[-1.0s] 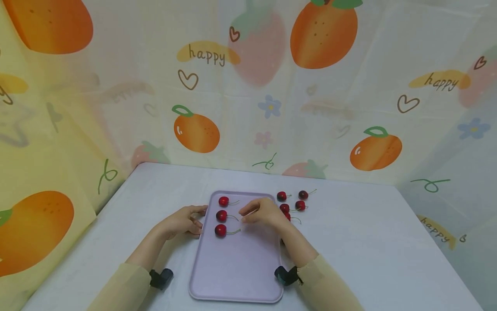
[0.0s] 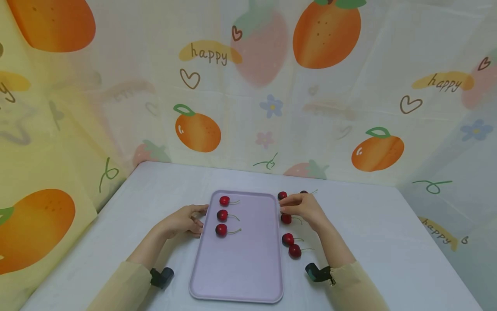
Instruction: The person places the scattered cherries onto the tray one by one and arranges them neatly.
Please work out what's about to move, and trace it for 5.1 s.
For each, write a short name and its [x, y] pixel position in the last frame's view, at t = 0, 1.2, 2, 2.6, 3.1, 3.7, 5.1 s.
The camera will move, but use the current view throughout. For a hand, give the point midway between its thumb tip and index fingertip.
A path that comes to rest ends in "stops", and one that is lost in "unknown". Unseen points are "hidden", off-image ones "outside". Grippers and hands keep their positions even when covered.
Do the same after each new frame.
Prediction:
right hand: [276, 205] [306, 200] [304, 204] stops

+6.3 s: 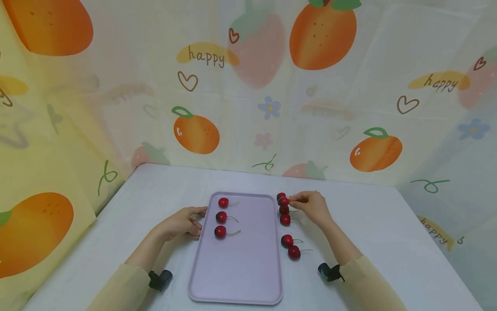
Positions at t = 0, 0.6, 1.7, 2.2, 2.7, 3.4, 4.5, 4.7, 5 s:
red cherry with stem: [283, 202] [268, 209] [237, 231] [226, 239] [223, 239] [222, 244] [224, 250] stops
right hand: [285, 201] [269, 208] [240, 230] [230, 237] [228, 238] [225, 242] stops

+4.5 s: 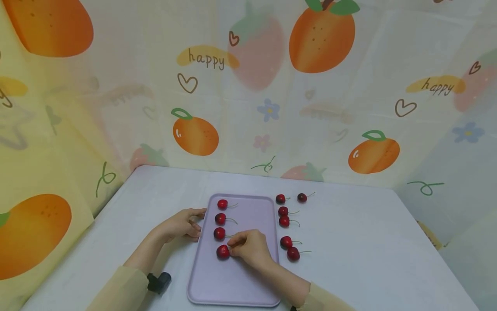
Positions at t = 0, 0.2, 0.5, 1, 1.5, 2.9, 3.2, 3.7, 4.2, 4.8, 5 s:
right hand: [225, 247] [226, 247] [227, 246] [233, 232] [248, 219] [306, 192] [312, 190] [313, 189] [311, 190] [309, 193] [309, 195]

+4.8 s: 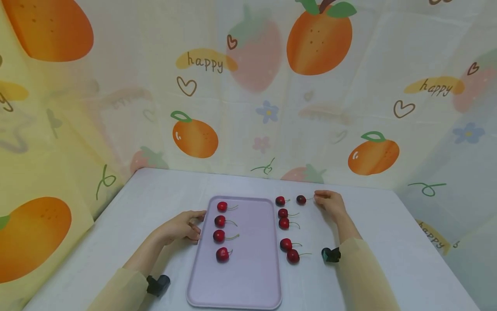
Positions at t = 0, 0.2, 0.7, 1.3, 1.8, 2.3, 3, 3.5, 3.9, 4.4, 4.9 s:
dark red cherry with stem: [301, 200] [301, 200] [301, 200] [299, 199] [291, 199] [275, 204] [247, 229] [234, 248] [228, 260] [224, 268] [219, 272]
right hand: [309, 195] [309, 196] [310, 197] [309, 197] [302, 197] [288, 200] [260, 221] [247, 238] [241, 247] [236, 256] [233, 259]

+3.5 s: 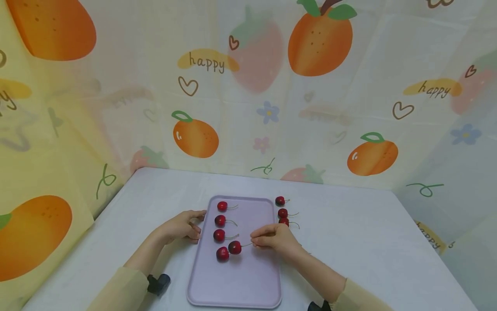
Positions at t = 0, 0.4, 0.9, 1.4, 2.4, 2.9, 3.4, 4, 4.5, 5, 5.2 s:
dark red cherry with stem: [235, 247] [229, 259] [224, 267] [220, 271] stops
right hand: [247, 237] [242, 246] [236, 255] [233, 258] [234, 260] [235, 259] [240, 250] [271, 226] [296, 224] [304, 238] [304, 245]

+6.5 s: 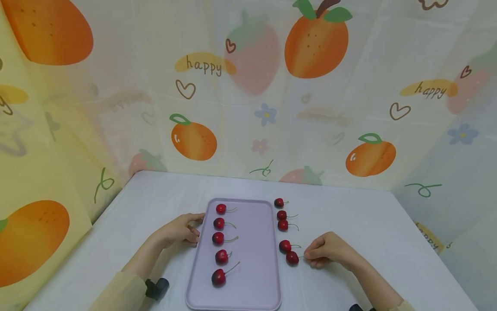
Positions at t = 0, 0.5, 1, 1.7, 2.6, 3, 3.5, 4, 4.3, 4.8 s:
dark red cherry with stem: [292, 258] [294, 263] [293, 263] [278, 247] [261, 219] [257, 212] [250, 208] stops
right hand: [299, 254] [299, 253] [296, 249] [282, 233] [267, 212] [263, 206] [255, 202] [252, 204] [253, 205] [258, 205]

